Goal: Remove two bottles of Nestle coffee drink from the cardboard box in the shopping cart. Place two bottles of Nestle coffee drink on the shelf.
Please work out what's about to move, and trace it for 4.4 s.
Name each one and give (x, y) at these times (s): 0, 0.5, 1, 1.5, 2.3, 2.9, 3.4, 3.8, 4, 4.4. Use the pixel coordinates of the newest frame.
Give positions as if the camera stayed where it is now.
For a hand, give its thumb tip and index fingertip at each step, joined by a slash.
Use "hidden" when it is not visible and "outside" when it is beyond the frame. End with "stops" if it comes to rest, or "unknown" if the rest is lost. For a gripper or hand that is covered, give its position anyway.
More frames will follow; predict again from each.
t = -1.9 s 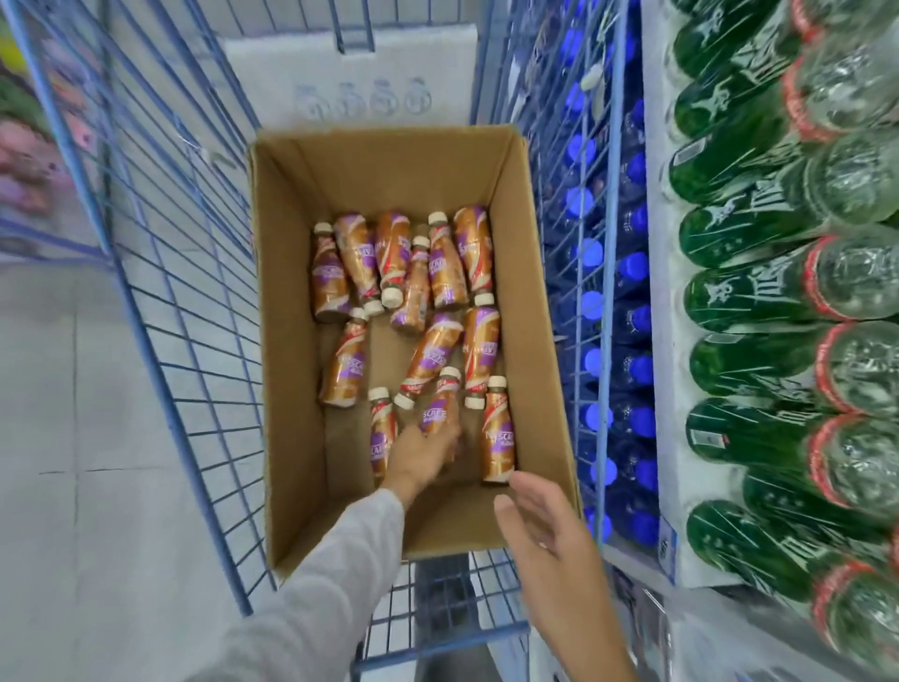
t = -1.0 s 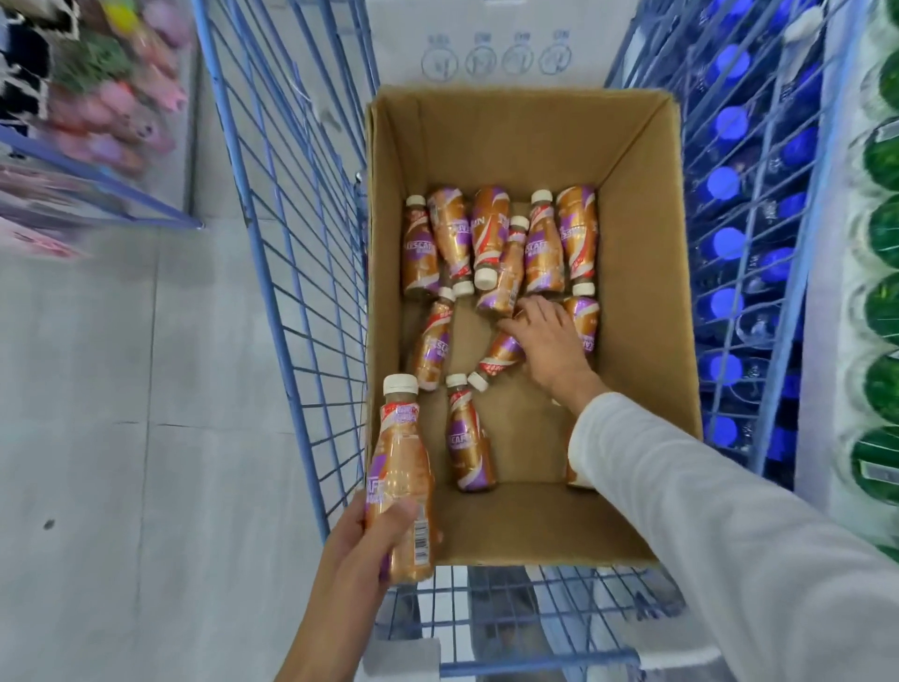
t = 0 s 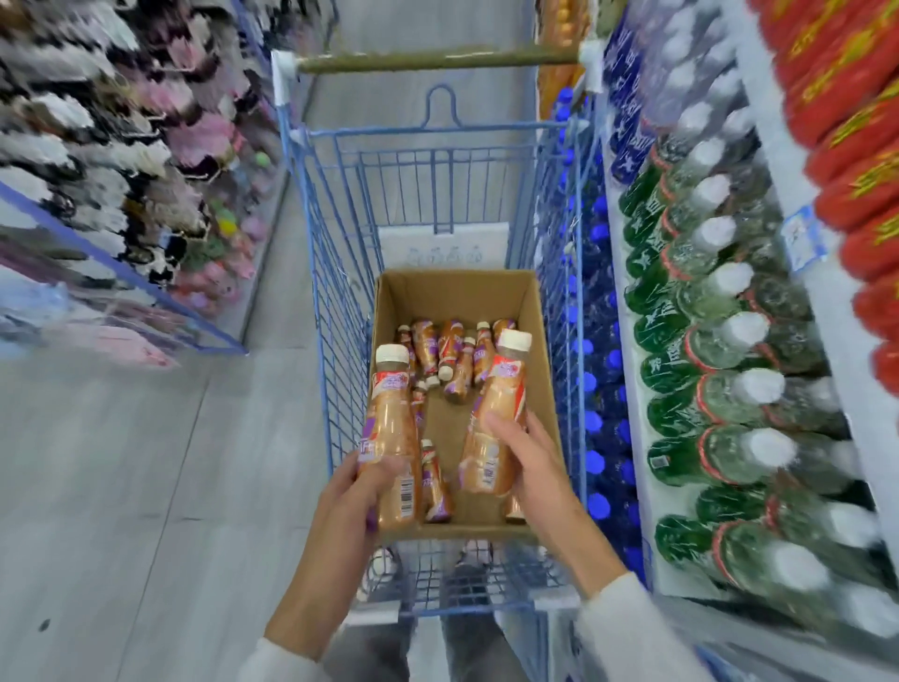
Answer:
Nescafe bottle with purple label: (391, 439) (422, 578) hidden hidden hidden hidden hidden hidden hidden hidden
Nescafe bottle with purple label: (496, 413) (593, 575) hidden hidden hidden hidden hidden hidden hidden hidden
left hand: (406, 472)/(409, 449) (437, 642)/(449, 531) unknown
right hand: (478, 422)/(485, 392) (572, 579)/(559, 515) unknown

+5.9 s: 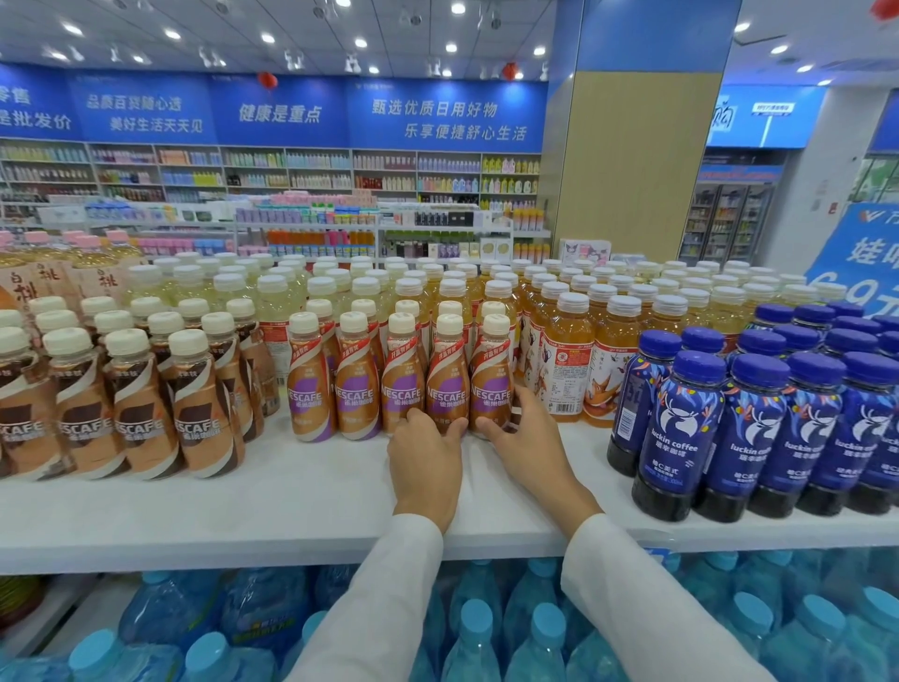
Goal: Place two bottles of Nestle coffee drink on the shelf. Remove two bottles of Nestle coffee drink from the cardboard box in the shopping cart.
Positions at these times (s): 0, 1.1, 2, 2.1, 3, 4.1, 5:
left hand: (462, 411)/(429, 412) (362, 575)/(352, 542) unknown
right hand: (475, 416)/(500, 380) (446, 553)/(444, 513) unknown

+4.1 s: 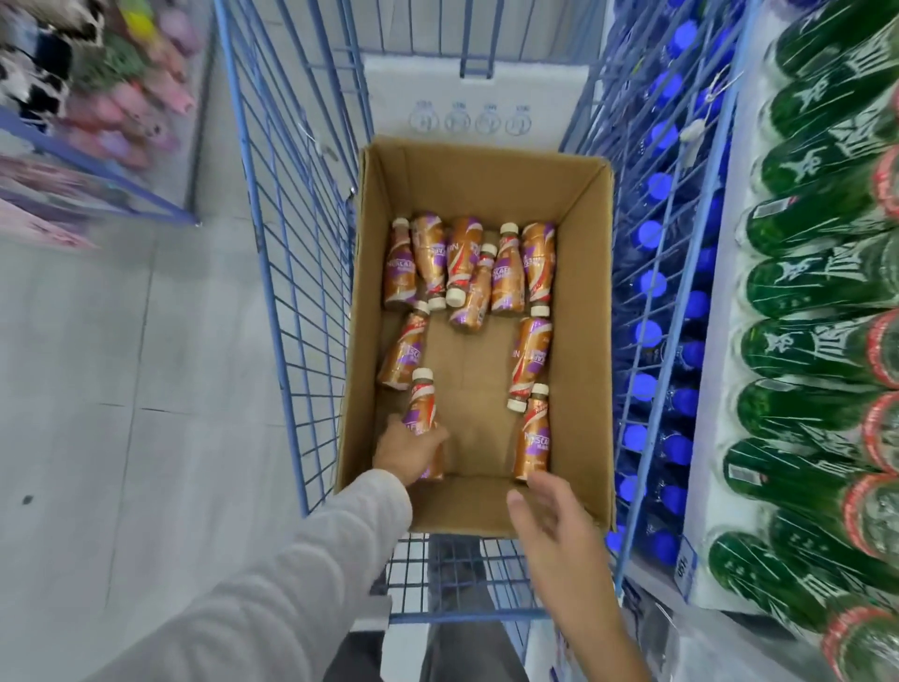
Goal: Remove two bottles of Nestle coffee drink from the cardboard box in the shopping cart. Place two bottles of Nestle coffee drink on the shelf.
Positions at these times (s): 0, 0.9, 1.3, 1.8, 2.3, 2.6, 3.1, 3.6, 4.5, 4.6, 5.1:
Nescafe bottle with purple label: (423, 422) (332, 432) (330, 461) outside hidden hidden hidden hidden hidden hidden hidden
Nescafe bottle with purple label: (405, 347) (406, 351) (449, 416) (685, 639) hidden hidden hidden hidden hidden hidden hidden
left hand: (446, 425)/(415, 419) (354, 436)/(324, 412) (372, 475)/(337, 440) outside/(440, 593) unknown
right hand: (511, 491)/(521, 470) (381, 360)/(404, 362) (416, 428)/(444, 411) outside/(613, 496) unknown

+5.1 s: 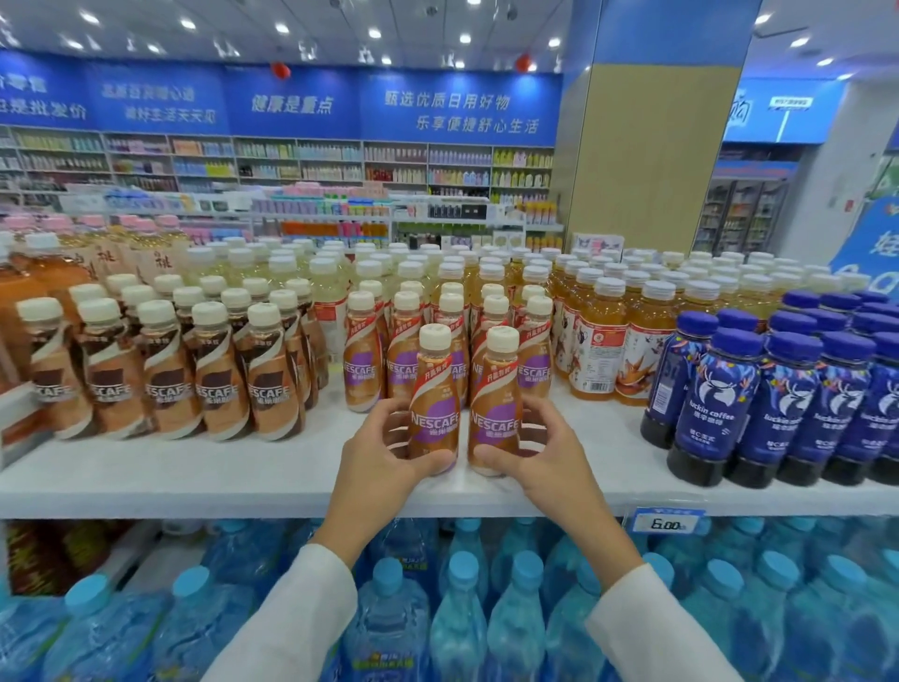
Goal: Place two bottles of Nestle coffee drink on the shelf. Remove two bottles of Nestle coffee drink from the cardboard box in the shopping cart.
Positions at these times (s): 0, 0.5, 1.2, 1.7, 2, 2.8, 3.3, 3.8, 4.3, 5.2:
Nescafe bottle with purple label: (434, 398) (411, 400) (347, 375) (347, 371) (349, 372) (346, 370) (350, 375) (350, 375) hidden hidden
Nescafe bottle with purple label: (496, 401) (465, 399) (394, 376) (395, 372) (397, 372) (396, 371) (397, 375) (397, 375) hidden hidden
left hand: (456, 456)/(419, 404) (436, 451)/(399, 401) (368, 423)/(354, 385) (368, 418)/(351, 378) (371, 417)/(352, 376) (373, 415)/(349, 380) (318, 488)/(302, 450) outside unknown
right hand: (473, 452)/(505, 399) (449, 449)/(478, 401) (383, 417)/(410, 377) (383, 411)/(413, 371) (385, 411)/(414, 368) (383, 415)/(410, 380) (387, 499)/(408, 456) outside outside unknown

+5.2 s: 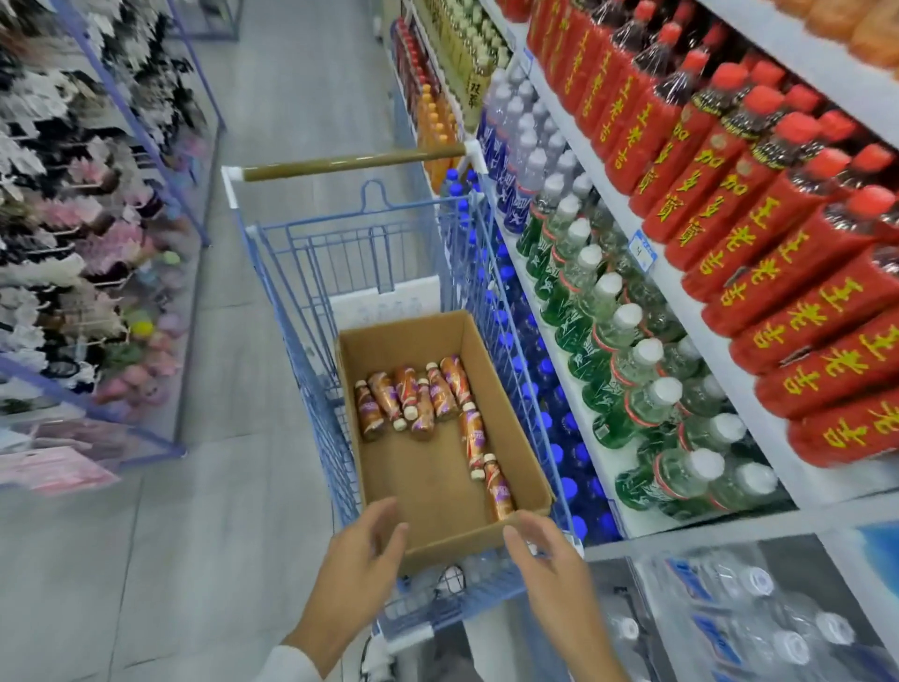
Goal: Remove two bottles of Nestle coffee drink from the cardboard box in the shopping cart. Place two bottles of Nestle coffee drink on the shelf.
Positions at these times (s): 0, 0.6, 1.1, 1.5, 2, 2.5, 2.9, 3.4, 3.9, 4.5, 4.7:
Nescafe bottle with purple label: (499, 488) (499, 488) (493, 483) (415, 463) (393, 468) (395, 468) (384, 434) (398, 415) (524, 565) outside hidden
Nescafe bottle with purple label: (440, 391) (440, 391) (440, 391) (440, 391) (439, 388) (444, 397) (449, 406) (473, 402) (631, 567) outside hidden
left hand: (408, 522)/(405, 501) (493, 491)/(490, 500) (508, 477)/(501, 494) (429, 457)/(424, 467) (410, 456)/(400, 476) (418, 457)/(401, 475) (400, 428)/(391, 437) (424, 423)/(416, 418) (565, 619)/(550, 570) outside unknown
right hand: (507, 523)/(510, 508) (519, 473)/(517, 462) (506, 470)/(505, 461) (449, 412)/(450, 410) (434, 390)/(446, 388) (434, 395)/(452, 397) (443, 406)/(445, 413) (470, 433)/(459, 406) outside/(612, 601) unknown

